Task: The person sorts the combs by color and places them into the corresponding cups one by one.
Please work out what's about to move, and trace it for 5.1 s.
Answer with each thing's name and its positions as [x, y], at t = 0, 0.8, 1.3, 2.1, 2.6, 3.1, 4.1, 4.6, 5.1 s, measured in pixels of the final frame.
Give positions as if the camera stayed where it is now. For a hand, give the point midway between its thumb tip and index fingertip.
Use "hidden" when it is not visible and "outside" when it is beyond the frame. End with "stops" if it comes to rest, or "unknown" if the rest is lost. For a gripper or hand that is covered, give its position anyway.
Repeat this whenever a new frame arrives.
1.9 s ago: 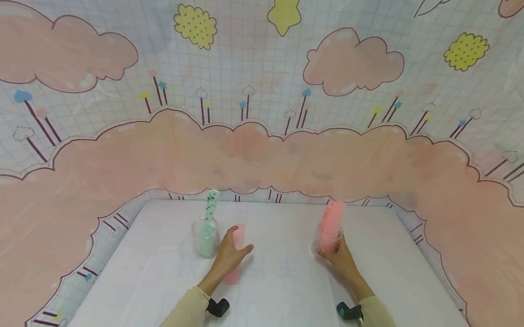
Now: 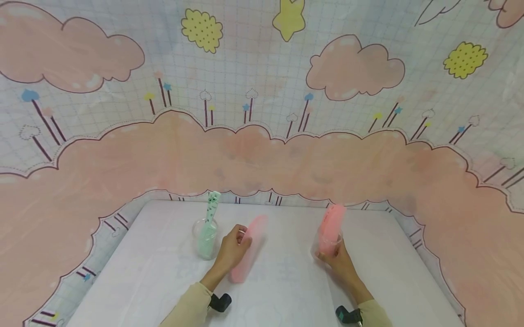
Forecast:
pink comb: [249, 249] [261, 233] [275, 221] [295, 212] [306, 208] [321, 209] [334, 218] [335, 222] [333, 225]
left hand: [244, 235] [253, 224] [267, 214] [286, 207] [297, 202] [311, 203] [326, 209] [326, 215] [323, 219]

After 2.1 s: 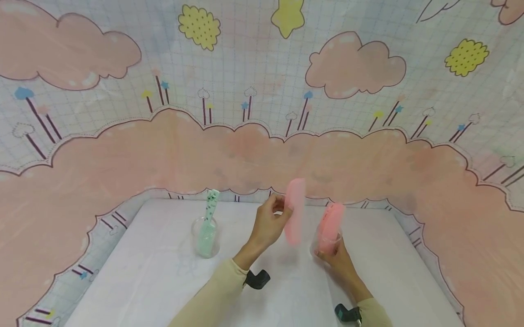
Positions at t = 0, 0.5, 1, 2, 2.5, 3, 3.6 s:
pink comb: [294, 212] [305, 207] [320, 208] [333, 217] [334, 221] [332, 224] [332, 228]
left hand: [285, 206] [296, 201] [310, 203] [325, 208] [325, 214] [322, 218] [324, 222]

